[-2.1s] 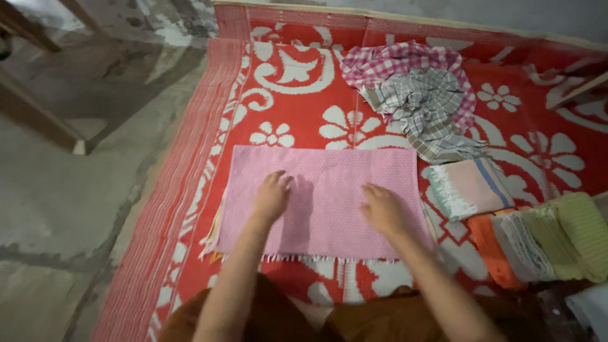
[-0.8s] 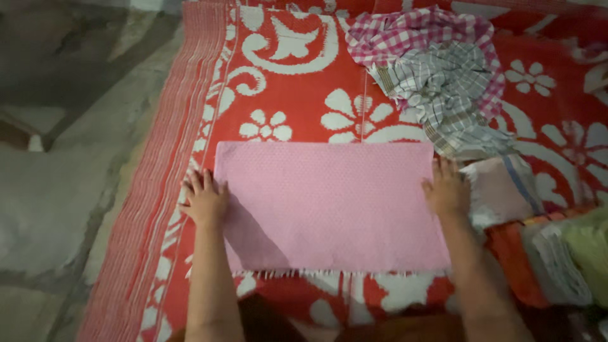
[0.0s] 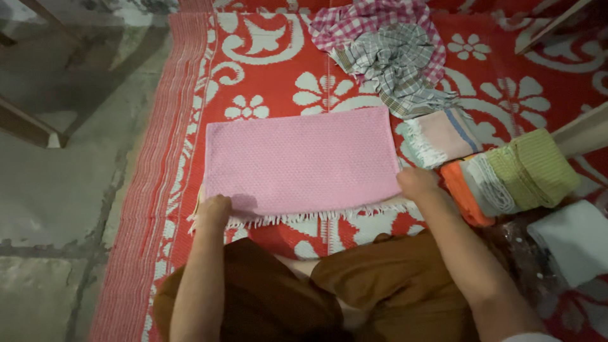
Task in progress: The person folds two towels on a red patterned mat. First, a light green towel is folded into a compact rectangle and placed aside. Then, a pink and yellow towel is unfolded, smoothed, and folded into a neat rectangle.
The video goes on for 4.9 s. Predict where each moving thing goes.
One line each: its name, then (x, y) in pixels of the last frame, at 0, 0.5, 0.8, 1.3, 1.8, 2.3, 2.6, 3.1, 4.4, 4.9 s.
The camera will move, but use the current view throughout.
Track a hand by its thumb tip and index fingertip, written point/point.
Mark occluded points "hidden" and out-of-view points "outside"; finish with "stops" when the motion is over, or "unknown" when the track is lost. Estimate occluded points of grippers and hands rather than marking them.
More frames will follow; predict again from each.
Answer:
left hand: (223, 205)/(224, 206) (234, 204)/(232, 206) (269, 165)/(263, 151) (220, 120)/(222, 110) (180, 134)/(182, 137) (190, 189)/(192, 190) (196, 193)/(198, 196) (215, 165)/(219, 145) (289, 176)/(289, 152) (240, 169)/(226, 155)
right hand: (408, 189)/(407, 186) (402, 182)/(403, 182) (343, 166)/(345, 149) (373, 113)/(370, 96) (399, 107)/(394, 107) (400, 158)/(398, 160) (394, 169)/(390, 170) (377, 147)/(372, 134) (314, 167)/(314, 152) (343, 161)/(354, 141)

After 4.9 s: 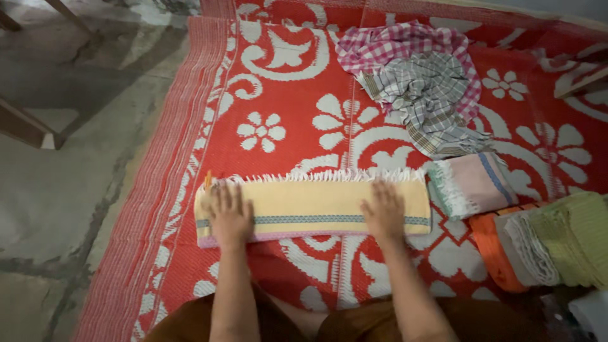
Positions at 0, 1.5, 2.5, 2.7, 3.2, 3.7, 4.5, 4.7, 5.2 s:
pink and yellow towel: (313, 207) (321, 199) (316, 204) (317, 209) (367, 215) (365, 205) (360, 209) (362, 210) (368, 213)
left hand: (251, 199)/(238, 181) (185, 216)/(176, 190) (227, 205)/(195, 199) (231, 206)/(212, 204) (344, 240)/(329, 216) (332, 244)/(325, 198) (309, 232)/(321, 203) (314, 239)/(320, 208) (341, 224)/(332, 199)
right hand: (363, 200)/(377, 180) (448, 194)/(459, 163) (411, 195)/(421, 186) (403, 200)/(409, 190) (391, 196)/(368, 195) (366, 203)/(359, 201) (374, 202)/(371, 201) (374, 206)/(379, 200) (348, 214)/(361, 193)

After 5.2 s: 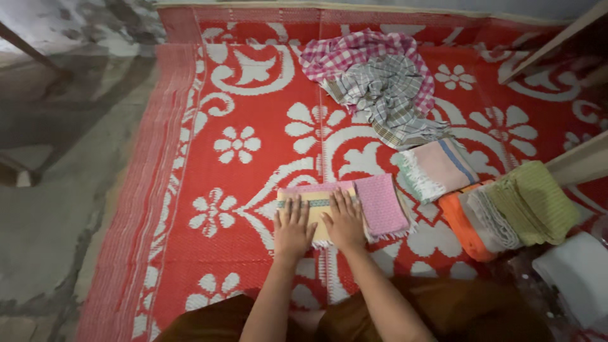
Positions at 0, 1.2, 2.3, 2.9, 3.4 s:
pink and yellow towel: (340, 209) (326, 217) (331, 218) (324, 214) (321, 213)
left hand: (316, 222)/(306, 200) (274, 203)/(271, 188) (274, 202)/(273, 188) (284, 206)/(260, 199) (287, 211)/(273, 210)
right hand: (322, 212)/(332, 191) (313, 216)/(328, 194) (336, 202)/(340, 191) (391, 191)/(401, 181) (301, 230)/(298, 216)

